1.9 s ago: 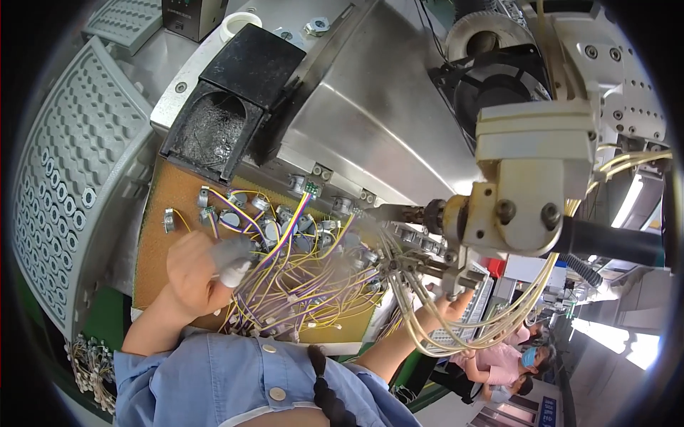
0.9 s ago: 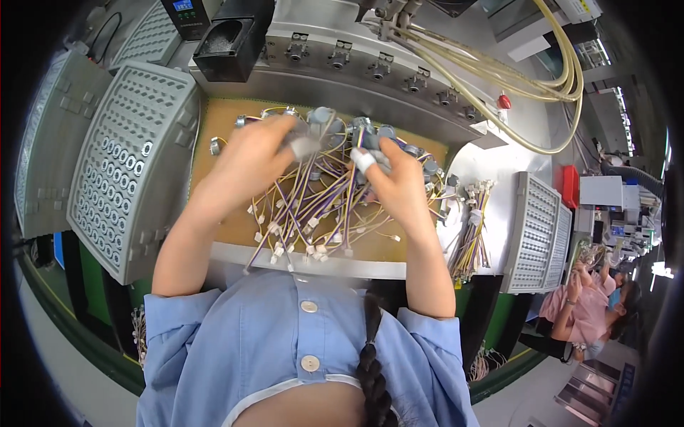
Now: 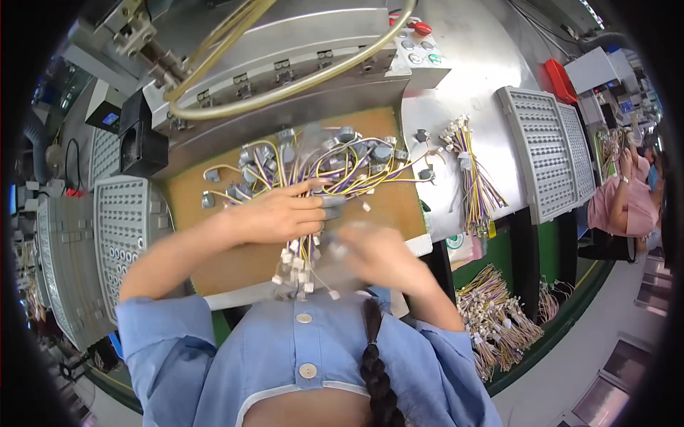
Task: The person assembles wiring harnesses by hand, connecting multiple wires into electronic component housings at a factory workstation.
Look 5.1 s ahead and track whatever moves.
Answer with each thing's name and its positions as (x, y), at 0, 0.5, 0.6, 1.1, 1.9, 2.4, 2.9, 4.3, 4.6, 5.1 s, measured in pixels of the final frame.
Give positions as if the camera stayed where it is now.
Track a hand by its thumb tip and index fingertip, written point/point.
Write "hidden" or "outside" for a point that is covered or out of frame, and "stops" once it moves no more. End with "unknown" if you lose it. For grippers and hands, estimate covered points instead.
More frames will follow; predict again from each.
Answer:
bundle of wire harnesses with round metal housings: (307, 208) (169, 214) (177, 218) (191, 216) (189, 226) (183, 233) (186, 205) (171, 222) (173, 229) (165, 224)
single wire harness with round metal housing: (398, 179) (398, 179) (398, 179) (398, 179) (398, 179) (349, 181) (289, 154) (258, 205) (225, 186) hidden
left hand: (304, 229)/(309, 226) (148, 210)/(156, 187) (155, 208)/(161, 188) (172, 230)/(152, 186) (162, 234)/(161, 218) (159, 237)/(159, 219) (184, 190)/(188, 173) (145, 218)/(154, 206) (154, 222)/(162, 189) (135, 222)/(146, 207)
right hand: (347, 248)/(343, 227) (248, 221)/(236, 197) (226, 251)/(214, 228) (200, 253)/(185, 213) (419, 146)/(419, 132) (347, 191)/(341, 176) (306, 170)/(303, 149) (211, 226)/(200, 202) (170, 232)/(168, 213) (205, 223)/(204, 184)

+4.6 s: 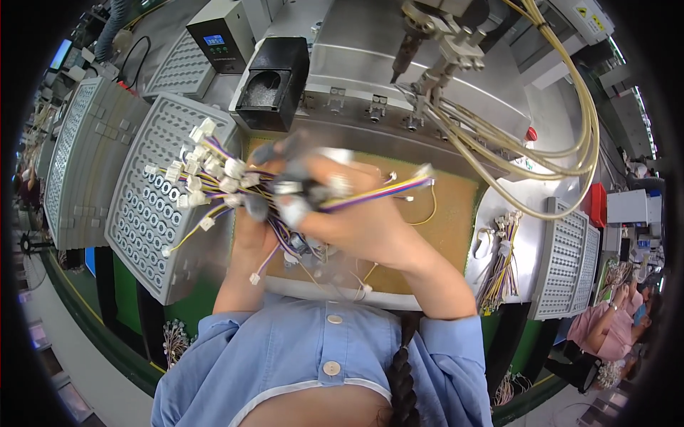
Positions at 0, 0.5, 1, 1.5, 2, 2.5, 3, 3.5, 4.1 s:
bundle of wire harnesses with round metal housings: (262, 194) (267, 188) (270, 194) (276, 183) (262, 197) (237, 216) (249, 206) (247, 200) (248, 207)
left hand: (255, 180)/(275, 151) (241, 170)/(261, 162) (256, 181)/(275, 168) (275, 161)/(283, 150) (292, 214)/(292, 174) (192, 204)/(203, 174) (234, 198)/(242, 175) (233, 185)/(240, 168) (238, 201)/(238, 175)
right hand: (285, 205)/(289, 184) (350, 222)/(361, 185) (307, 214)/(316, 194) (310, 265)/(306, 256) (314, 210)/(315, 184) (424, 203)/(419, 187) (429, 187)/(398, 174) (437, 198)/(416, 157) (431, 190)/(441, 178)

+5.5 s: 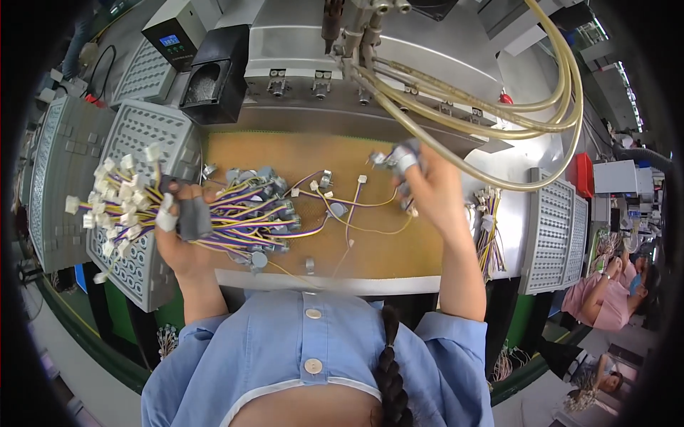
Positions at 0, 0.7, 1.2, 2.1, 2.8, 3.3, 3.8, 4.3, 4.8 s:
bundle of wire harnesses with round metal housings: (198, 216) (202, 210) (233, 199) (221, 205) (188, 209) (149, 233) (151, 221) (170, 222) (185, 209)
single wire harness with round metal housing: hidden hidden hidden hidden hidden (291, 195) (359, 159) (375, 162) (381, 192)
left hand: (170, 209)/(179, 185) (172, 196)/(181, 177) (201, 187)/(235, 166) (208, 201)/(211, 167) (168, 199)/(174, 170) (99, 237)/(97, 200) (109, 219)/(110, 193) (139, 214)/(135, 186) (154, 205)/(154, 175)
right hand: (384, 172)/(392, 161) (396, 208)/(404, 179) (293, 201)/(294, 175) (321, 180)/(297, 165) (199, 238)/(187, 173) (330, 183)/(325, 175) (396, 177)/(393, 159) (334, 205)/(323, 187) (382, 267)/(376, 250)

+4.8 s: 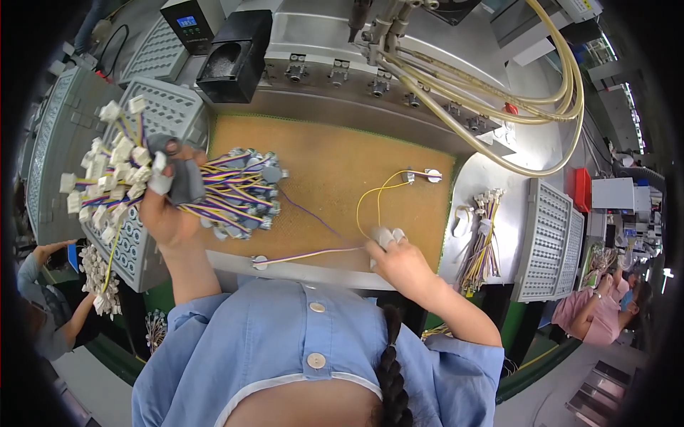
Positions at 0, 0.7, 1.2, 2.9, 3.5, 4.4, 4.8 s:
bundle of wire harnesses with round metal housings: (190, 184) (257, 182) (379, 182) (271, 183) (278, 191) (259, 190) (256, 197)
left hand: (159, 177)/(162, 147) (255, 173)/(272, 139) (296, 229)/(301, 205) (269, 166)/(285, 164) (293, 184)/(297, 165) (228, 214)/(218, 184) (256, 229)/(234, 177)
right hand: (379, 262)/(374, 244) (342, 216)/(353, 133) (378, 171)/(382, 153) (350, 235)/(331, 219) (357, 209)/(345, 170) (266, 203)/(263, 187) (276, 240)/(262, 205)

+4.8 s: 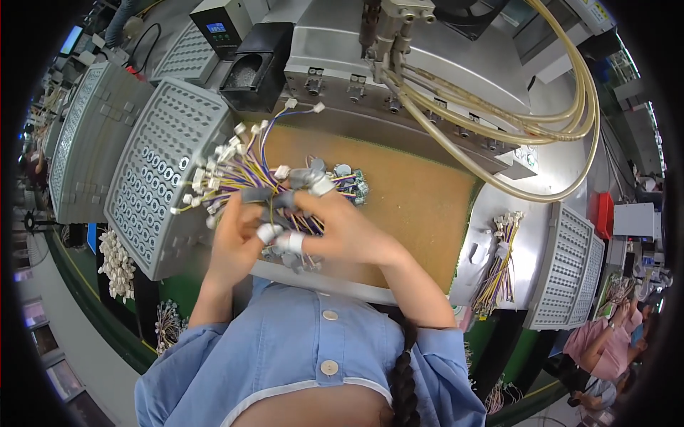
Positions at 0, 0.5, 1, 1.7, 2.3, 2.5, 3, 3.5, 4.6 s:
bundle of wire harnesses with round metal housings: (276, 201) (293, 202) (297, 197) (297, 194) (301, 203) (302, 204) (299, 207) (287, 205) (286, 209)
white paper strip: (478, 249) (478, 249) (478, 249) (478, 249) (478, 249) (478, 249) (475, 246) (408, 231) (284, 207)
left hand: (273, 231)/(257, 179) (286, 199)/(291, 157) (303, 190)/(284, 133) (306, 181)/(285, 137) (263, 216)/(266, 186) (266, 218)/(270, 180) (285, 194)/(284, 166) (277, 184)/(275, 160) (251, 246)/(236, 210)
right hand: (290, 243)/(282, 209) (387, 186)/(382, 162) (374, 188)/(362, 166) (354, 176)/(338, 155) (503, 235)/(516, 216) (482, 259)/(494, 248) (474, 254)/(487, 243) (407, 235)/(420, 207) (428, 297)/(421, 253)

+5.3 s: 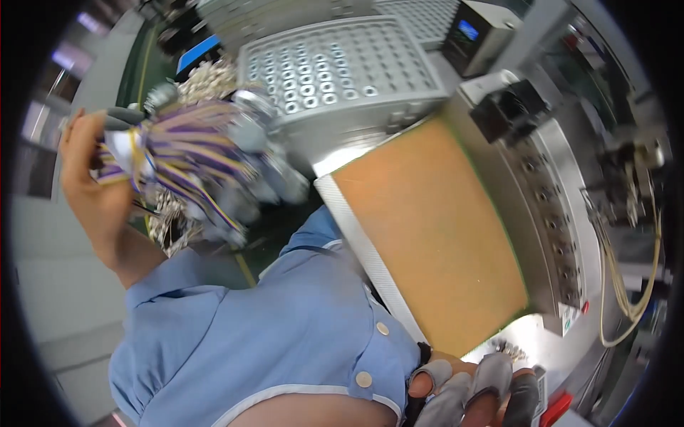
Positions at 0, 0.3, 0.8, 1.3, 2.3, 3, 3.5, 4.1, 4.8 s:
bundle of wire harnesses with round metal housings: (160, 155) (154, 174) (178, 179) hidden hidden hidden hidden hidden hidden
bundle of yellow and purple wires with small circuit boards: (508, 354) (508, 354) (508, 354) (493, 372) (427, 156) (448, 159) (448, 156) (447, 166) (448, 184)
white paper strip: hidden hidden hidden hidden (404, 186) hidden hidden hidden (517, 347)
yellow rubber band: hidden hidden hidden hidden (397, 195) hidden hidden hidden (491, 358)
left hand: (133, 152)/(120, 128) (137, 174)/(137, 167) (191, 202)/(183, 182) (371, 233)/(409, 220) (433, 158)/(441, 165) (466, 169)/(480, 178) (459, 144)/(477, 154) (461, 152)/(468, 162) (454, 164)/(457, 172)
right hand: outside/(533, 413) (517, 322)/(498, 243) (498, 282)/(472, 241) (492, 363)/(503, 369) (446, 278)/(481, 248) (465, 241)/(505, 219) (504, 252)/(519, 242) (469, 257)/(487, 246) (455, 348)/(464, 343)

